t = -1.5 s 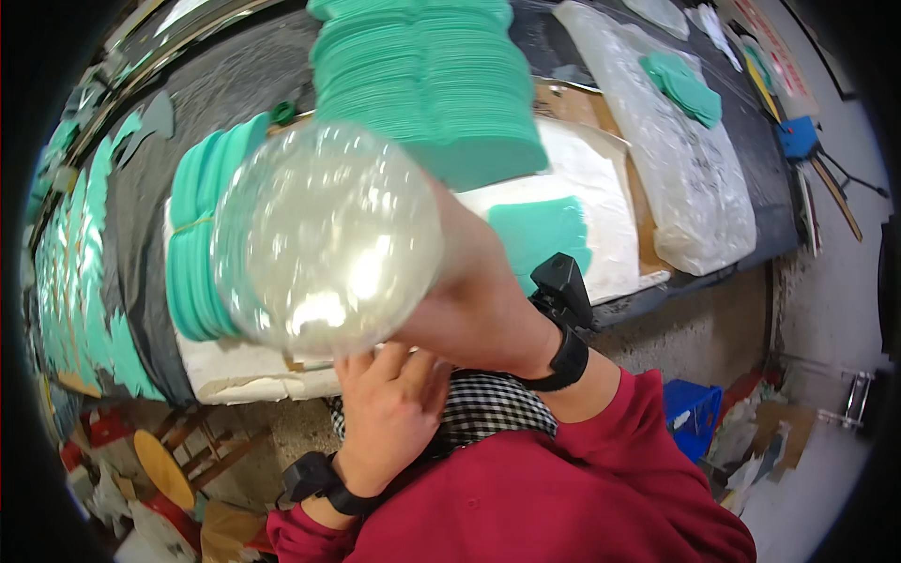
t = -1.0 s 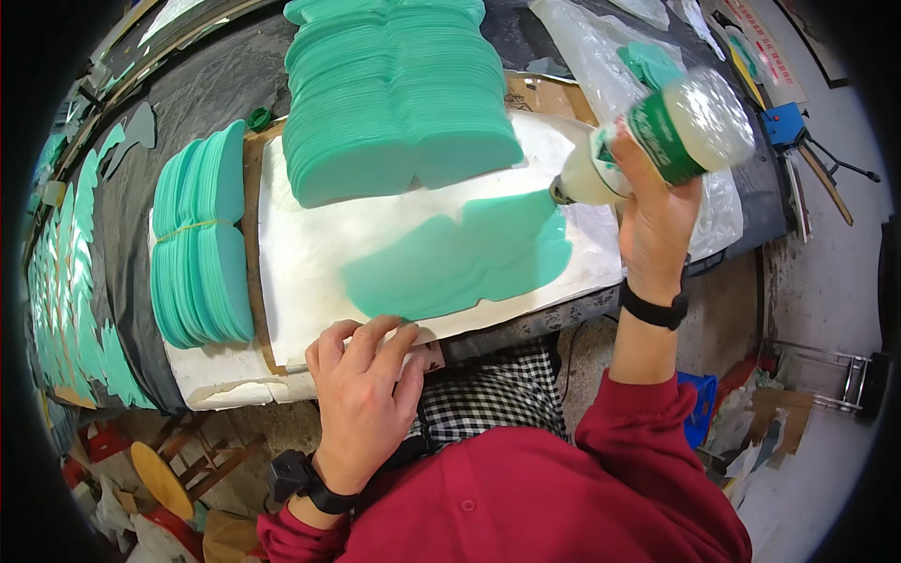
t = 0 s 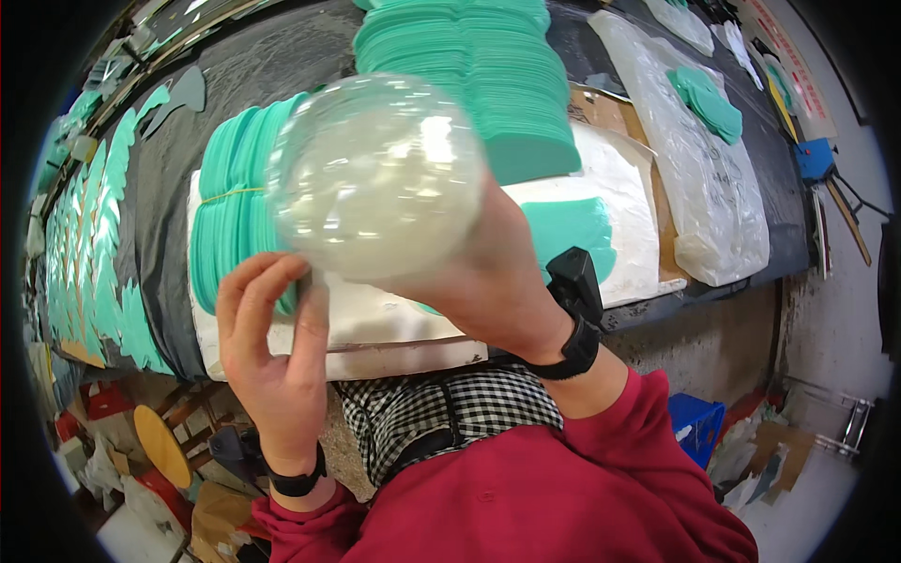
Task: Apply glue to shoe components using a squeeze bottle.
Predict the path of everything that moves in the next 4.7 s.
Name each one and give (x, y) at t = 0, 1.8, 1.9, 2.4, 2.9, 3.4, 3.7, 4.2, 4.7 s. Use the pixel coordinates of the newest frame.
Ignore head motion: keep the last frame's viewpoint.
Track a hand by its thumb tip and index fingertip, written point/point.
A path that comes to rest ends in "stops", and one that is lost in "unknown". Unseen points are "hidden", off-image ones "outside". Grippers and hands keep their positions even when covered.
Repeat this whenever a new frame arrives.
plastic glue bottle with green label: (380, 183) (750, 259) (745, 255) (623, 185) (642, 196) (629, 261) (441, 392) (418, 172) (699, 180)
flat green shoe piece: (556, 236) (521, 236) (518, 237) (489, 257) (503, 253) stops
left hand: (310, 296)/(298, 267) (475, 273)/(460, 195) (482, 278)/(465, 203) (490, 300)/(479, 262) (454, 322)/(448, 293) (390, 329)/(384, 285) (335, 331)/(305, 287) (349, 325)/(329, 294) (366, 326)/(366, 306)
right hand: (368, 283)/(393, 157) (791, 289)/(781, 217) (787, 284)/(778, 213) (529, 244)/(591, 160) (540, 242)/(597, 170) (542, 300)/(606, 185) (397, 373)/(379, 290) (389, 279)/(426, 152) (670, 182)/(705, 159)

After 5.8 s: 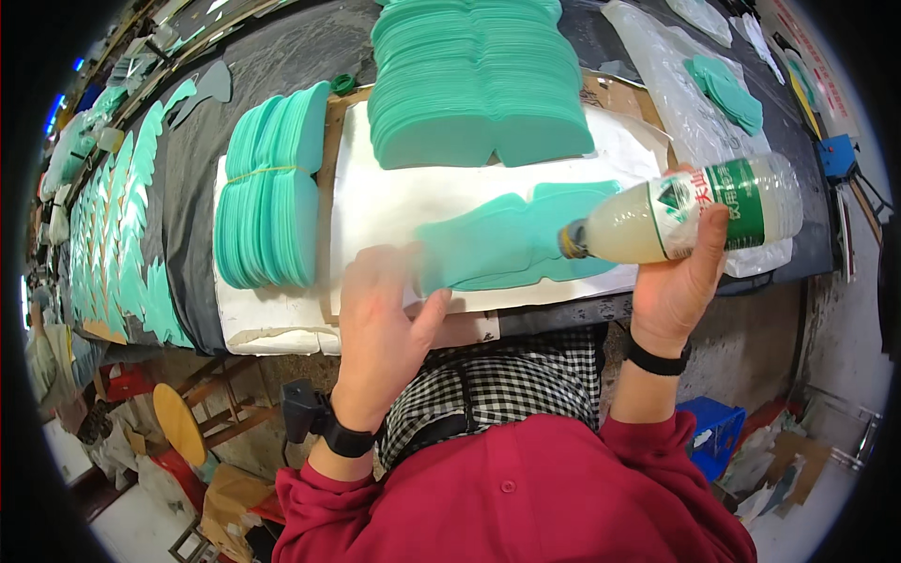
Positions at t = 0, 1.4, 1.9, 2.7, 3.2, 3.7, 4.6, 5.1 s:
plastic glue bottle with green label: (687, 211) (720, 221) (687, 139) (423, 240) (704, 166) (638, 146) (713, 251) (760, 267)
left hand: (427, 291)/(415, 251) (420, 291)/(455, 269) (425, 297)/(458, 266) (346, 294)/(329, 247) (355, 287)/(347, 242) (338, 291)/(329, 247) (457, 154)/(433, 73) (494, 242)/(468, 169)
right hand: (729, 215)/(700, 171) (730, 220)/(733, 190) (626, 161)/(668, 119) (419, 331)/(428, 218) (671, 171)/(712, 138) (563, 179)/(609, 120) (754, 259)/(736, 214) (815, 303)/(793, 221)

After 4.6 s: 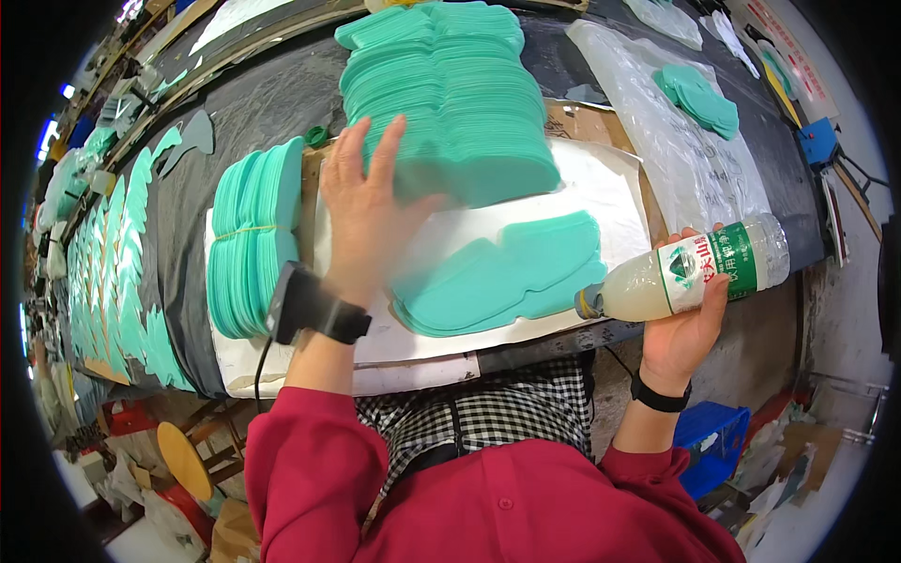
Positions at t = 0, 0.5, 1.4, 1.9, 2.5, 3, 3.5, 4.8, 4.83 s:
plastic glue bottle with green label: (687, 272) (736, 281) (666, 206) (377, 347) (686, 233) (546, 330) (437, 207) (597, 306) (572, 320)
flat green shoe piece: (496, 272) (499, 257) (479, 284) stops
left hand: (429, 199)/(399, 123) (468, 284)/(437, 218) (425, 344)/(418, 322) (378, 379)/(360, 352) (391, 356)/(385, 335) (358, 365)/(357, 342) (302, 375)/(286, 356) (385, 344)/(385, 333) (386, 344)/(387, 333)
right hand: (728, 276)/(711, 230) (795, 313)/(771, 229) (609, 222)/(641, 183) (374, 379)/(358, 284) (669, 235)/(701, 199) (452, 368)/(501, 254) (358, 312)/(368, 254) (514, 342)/(547, 269) (489, 355)/(511, 285)

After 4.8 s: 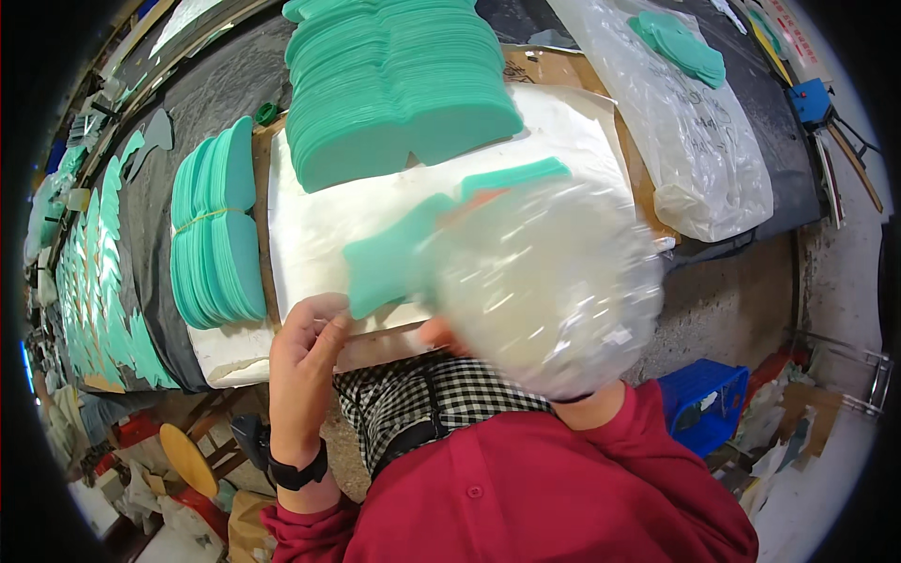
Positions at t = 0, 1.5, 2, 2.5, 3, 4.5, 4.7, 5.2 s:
plastic glue bottle with green label: (539, 281) (639, 97) (722, 171) (518, 114) (514, 58) (610, 88) (639, 68) (541, 84)
flat green shoe piece: (401, 253) (401, 253) (453, 230) (450, 237) stops
left hand: (345, 321)/(347, 309) (373, 355)/(369, 345) (357, 307)/(365, 288) (357, 313)/(384, 287) (362, 311)/(384, 293) (359, 340)/(387, 309) (356, 344)/(383, 314) (298, 345)/(309, 313)
right hand: (449, 326)/(466, 247) (592, 106)/(622, 69) (747, 156)/(754, 137) (445, 198)/(509, 89) (464, 114)/(493, 51) (563, 116)/(587, 67) (587, 75)/(616, 46) (476, 137)/(509, 73)

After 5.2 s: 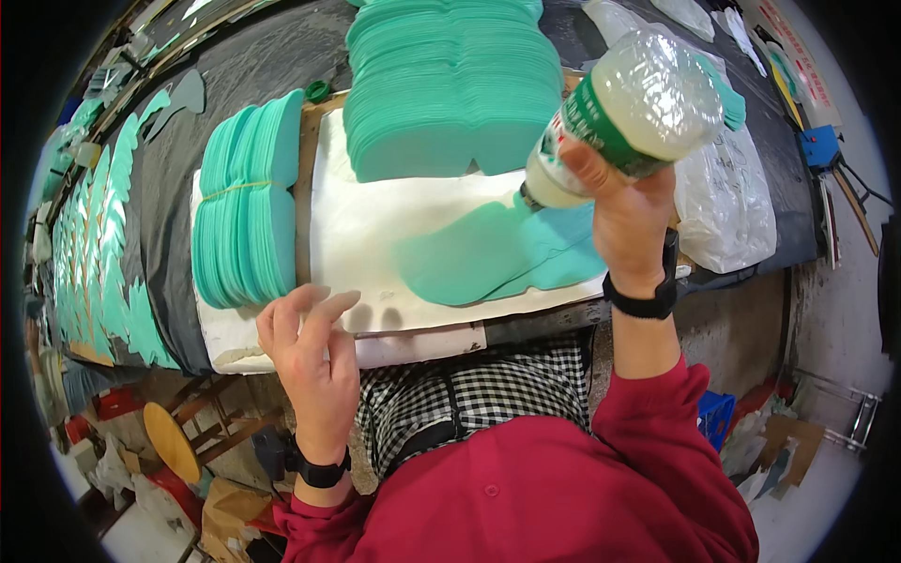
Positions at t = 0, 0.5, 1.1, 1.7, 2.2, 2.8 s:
plastic glue bottle with green label: (624, 120) (544, 233) (667, 189) (736, 247) (738, 258) (734, 260)
flat green shoe piece: (493, 251) (493, 251) (493, 251) (550, 241) (529, 246) (540, 251)
left hand: (330, 335)/(348, 302) (301, 332)/(310, 298) (431, 225)/(429, 194) (538, 223)/(535, 202) (566, 304)/(610, 209) (575, 279)/(607, 186)
right hand: (562, 155)/(593, 103) (427, 304)/(452, 209) (589, 223)/(617, 169) (749, 250)/(753, 226) (755, 262)/(758, 238) (757, 263)/(755, 238)

